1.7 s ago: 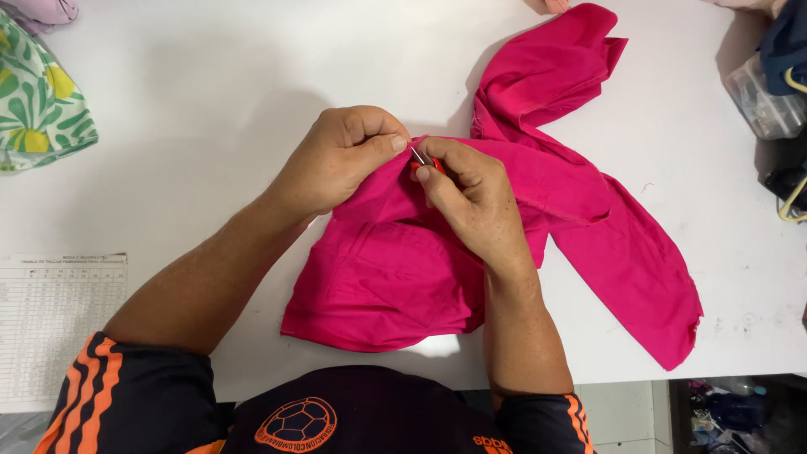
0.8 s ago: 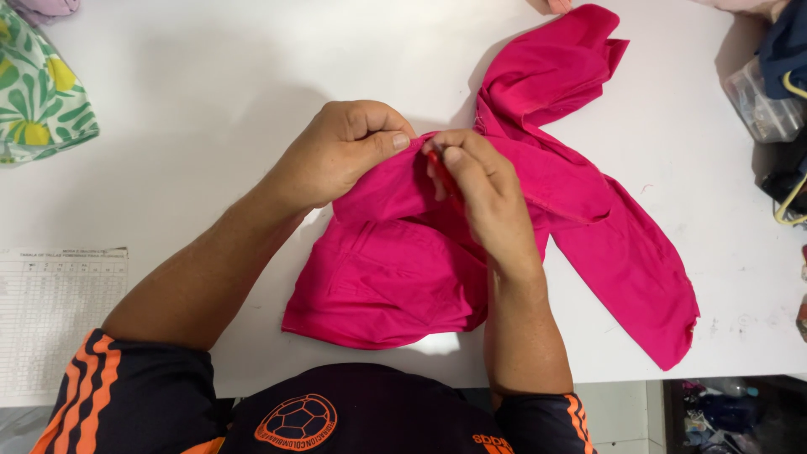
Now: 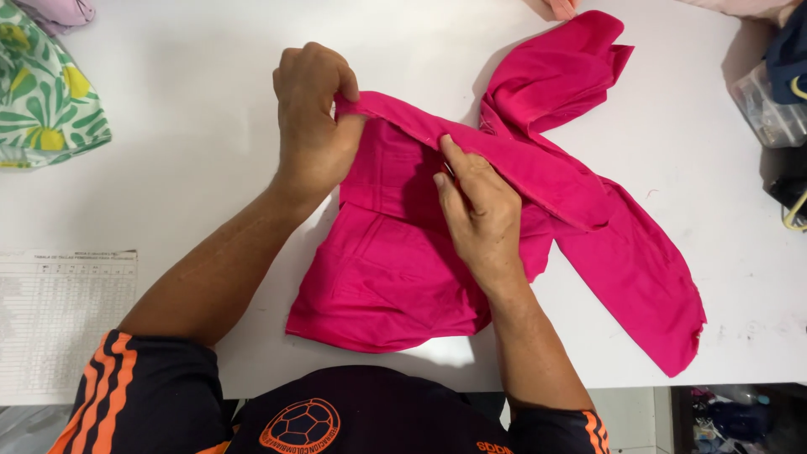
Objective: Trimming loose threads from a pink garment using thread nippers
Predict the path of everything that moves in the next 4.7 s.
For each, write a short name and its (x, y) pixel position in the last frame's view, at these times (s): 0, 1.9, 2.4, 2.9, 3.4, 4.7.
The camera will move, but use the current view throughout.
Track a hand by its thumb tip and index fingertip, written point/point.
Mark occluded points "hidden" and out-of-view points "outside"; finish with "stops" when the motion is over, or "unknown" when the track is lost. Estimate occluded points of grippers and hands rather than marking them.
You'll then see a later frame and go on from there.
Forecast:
pink garment: (435, 240) (375, 237) (370, 193) (401, 224) (395, 246) (390, 228)
red thread nippers: (455, 180) (419, 265) (508, 151) (543, 214) (522, 174) (541, 159)
left hand: (336, 119)/(350, 104) (454, 19)/(449, 36) (424, 263)/(429, 213) (244, 85)/(286, 75) (457, 185)/(457, 187) (442, 163)/(446, 176)
right hand: (440, 176)/(448, 138) (410, 265)/(405, 258) (484, 169)/(486, 145) (498, 222)/(505, 212) (493, 190)/(497, 167) (520, 162)/(515, 145)

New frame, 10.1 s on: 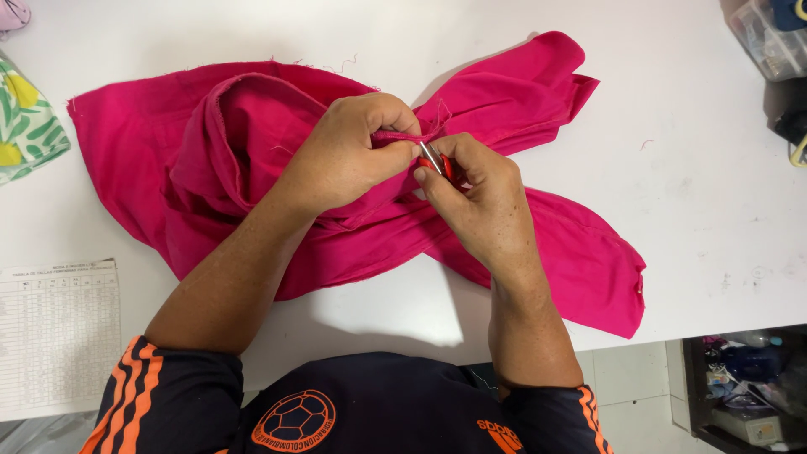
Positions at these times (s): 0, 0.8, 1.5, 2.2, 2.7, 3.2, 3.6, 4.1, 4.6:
pink garment: (363, 224) (364, 227) (365, 227) (359, 213) (362, 212) (356, 212) (349, 211) (354, 212) (356, 213)
red thread nippers: (435, 163) (437, 164) (437, 162) (417, 129) (450, 126) (432, 123) (421, 140) stops
left hand: (406, 151)/(420, 148) (406, 150)/(421, 148) (407, 148)/(423, 147) (384, 121)/(400, 116) (388, 126)/(401, 120) (390, 126)/(403, 121) (385, 116)/(394, 124) (385, 120)/(396, 127) (381, 123)/(397, 130)
right hand: (417, 169)/(419, 160) (420, 171)/(422, 162) (418, 169)/(421, 157) (402, 145)/(408, 128) (428, 130)/(435, 112) (402, 115)/(405, 109) (416, 154)/(406, 149) (410, 155)/(399, 150) (412, 157)/(396, 151)

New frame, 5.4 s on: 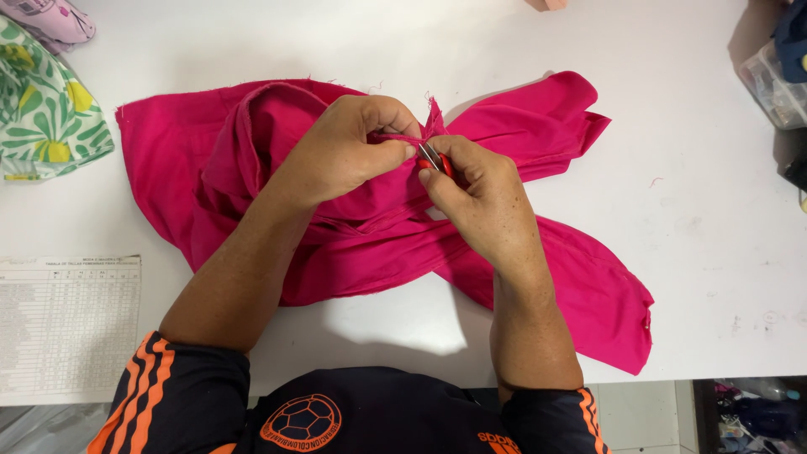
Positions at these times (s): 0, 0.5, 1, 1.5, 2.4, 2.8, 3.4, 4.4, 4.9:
red thread nippers: (434, 160) (433, 160) (433, 162) (453, 148) (448, 162) (434, 165) stops
left hand: (409, 151)/(423, 145) (407, 151)/(420, 149) (404, 152)/(416, 152) (410, 154)/(420, 154) (408, 147)/(419, 150) (411, 147)/(422, 153) (407, 141)/(408, 161) (406, 135)/(383, 146) (401, 140)/(407, 153)
right hand: (426, 177)/(416, 160) (424, 172)/(417, 160) (420, 174)/(419, 165) (432, 149)/(430, 131) (431, 173)/(433, 168) (417, 177)/(419, 179) (417, 180)/(419, 181) (416, 177)/(419, 165) (414, 177)/(417, 168)

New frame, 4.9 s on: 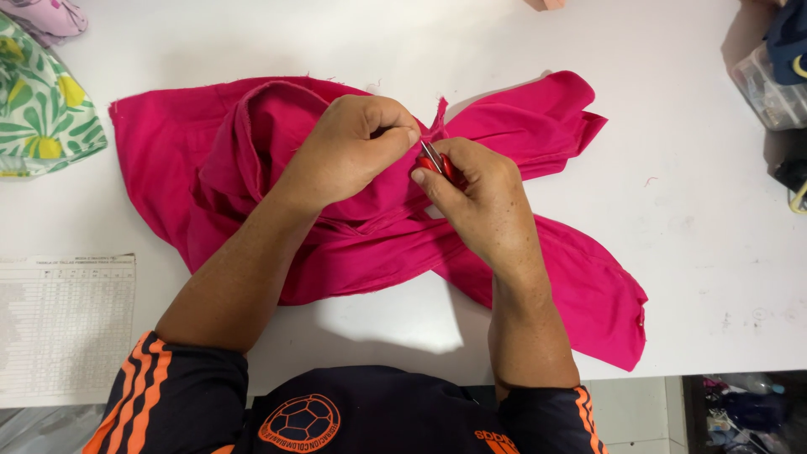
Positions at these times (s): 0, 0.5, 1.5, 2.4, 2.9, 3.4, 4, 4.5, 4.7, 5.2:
red thread nippers: (434, 161) (433, 163) (444, 157) (488, 151) (481, 157) (458, 153) (554, 112) (509, 66) (458, 124) (454, 130)
left hand: (402, 139)/(408, 152) (405, 140)/(409, 155) (415, 154)/(426, 157) (414, 157)/(424, 161) (413, 152)/(424, 152) (411, 146)/(424, 145) (406, 138)/(416, 144) (404, 138)/(414, 140) stops
right hand: (415, 176)/(418, 167) (414, 178)/(424, 167) (423, 175)/(437, 168) (455, 157)/(461, 129) (447, 152)/(452, 141) (441, 149)/(443, 151) (528, 114)/(528, 129) (491, 80)/(484, 70) (435, 130)/(428, 109) (422, 138)/(420, 104)

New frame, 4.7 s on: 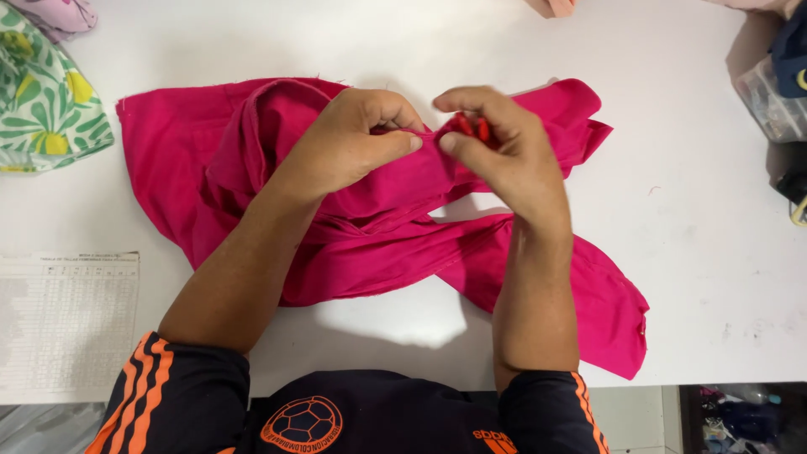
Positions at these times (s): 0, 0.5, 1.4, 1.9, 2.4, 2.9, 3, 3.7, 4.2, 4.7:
red thread nippers: (472, 129) (467, 134) (444, 160) stops
left hand: (417, 140)/(427, 142) (418, 142)/(430, 140) (419, 135)/(427, 148) (420, 131)/(397, 157) (416, 128)/(406, 155) (419, 128)/(401, 156) (420, 129)/(401, 156) (418, 133)/(399, 156) (422, 129)/(376, 144) (422, 130)/(374, 143)
right hand: (448, 134)/(442, 113) (434, 142)/(435, 108) (441, 173)/(429, 161) stops

